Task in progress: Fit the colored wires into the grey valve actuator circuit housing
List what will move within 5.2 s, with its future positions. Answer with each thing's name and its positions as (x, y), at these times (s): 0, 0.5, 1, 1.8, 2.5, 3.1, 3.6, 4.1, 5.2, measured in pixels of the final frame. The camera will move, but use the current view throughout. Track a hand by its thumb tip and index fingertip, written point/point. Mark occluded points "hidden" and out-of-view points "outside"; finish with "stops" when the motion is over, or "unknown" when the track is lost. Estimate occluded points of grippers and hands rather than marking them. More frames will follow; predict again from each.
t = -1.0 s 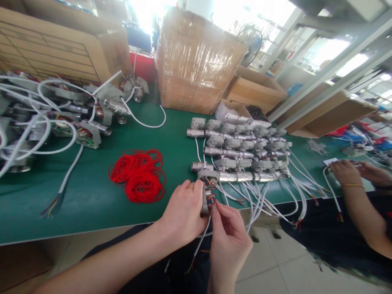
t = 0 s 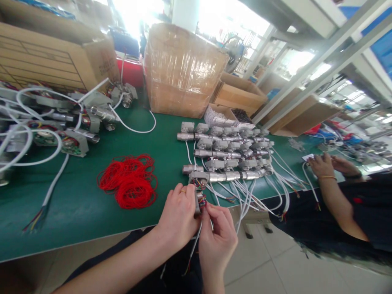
grey valve actuator with white cable: (199, 200) (195, 204) (196, 200) (199, 199) (200, 200) (199, 201) (188, 203) (185, 201) (182, 206)
right hand: (206, 208)/(201, 210) (204, 209)/(198, 210) (204, 207)/(200, 209) (204, 206)/(204, 206) (204, 205)/(205, 204) (204, 206)/(202, 207) (210, 199)/(207, 186) (187, 203)/(190, 189) (196, 203)/(189, 201)

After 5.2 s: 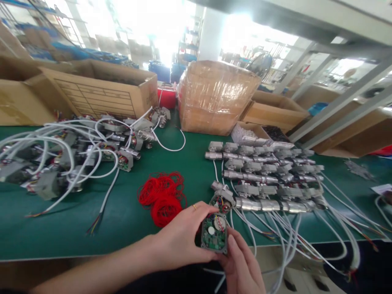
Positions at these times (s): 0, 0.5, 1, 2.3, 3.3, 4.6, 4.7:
grey valve actuator with white cable: (214, 234) (211, 236) (213, 234) (206, 223) stops
thin red sealing ring: hidden hidden (174, 181) (209, 218) (205, 221) stops
left hand: (219, 264)/(221, 217) (217, 260)/(217, 217) (212, 239)/(220, 218) (201, 247)/(210, 212) (205, 205)/(213, 213) (202, 206)/(213, 212) (202, 206)/(213, 211)
right hand: (230, 234)/(220, 229) (191, 181)/(184, 180) (178, 180)/(174, 185) (217, 218)/(215, 225) (212, 203)/(210, 213) (223, 214)/(223, 221) (222, 213)/(219, 218)

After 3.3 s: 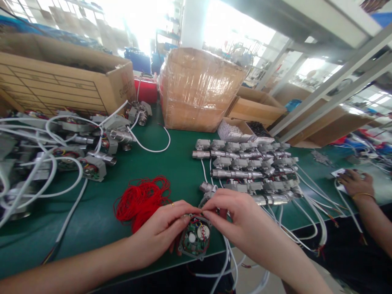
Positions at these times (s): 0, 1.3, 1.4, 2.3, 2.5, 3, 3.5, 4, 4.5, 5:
left hand: (196, 216)/(205, 222) (192, 216)/(204, 220) (192, 216)/(204, 219) (192, 221)/(205, 220) (192, 220)/(205, 219) (197, 217)/(197, 230) (194, 219)/(197, 231) (193, 218)/(203, 221) (194, 216)/(203, 217) (191, 236)/(205, 210)
right hand: (202, 212)/(201, 223) (215, 221)/(215, 229) (214, 220)/(210, 226) (212, 228)/(212, 236) (210, 227)/(211, 231) (196, 216)/(198, 222) (194, 217)/(198, 222) (206, 222)/(210, 227) (201, 239)/(206, 233) (201, 243)/(198, 229)

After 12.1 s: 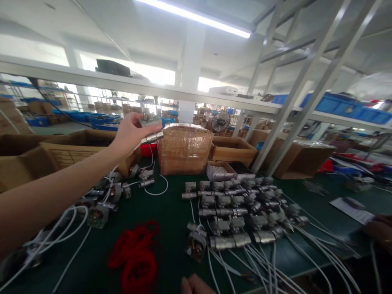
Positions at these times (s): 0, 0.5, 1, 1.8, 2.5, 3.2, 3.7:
grey valve actuator with white cable: (151, 128) outside outside outside (200, 292) (202, 289) (196, 283)

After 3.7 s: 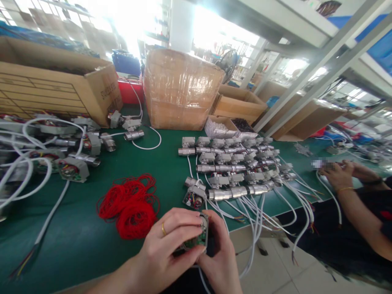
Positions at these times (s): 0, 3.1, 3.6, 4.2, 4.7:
grey valve actuator with white cable: (196, 234) hidden (211, 231) (191, 233) (181, 224)
left hand: (196, 241)/(207, 233) (185, 194)/(191, 180) (196, 250)/(199, 202) (183, 259)/(191, 219) (188, 230)/(185, 212)

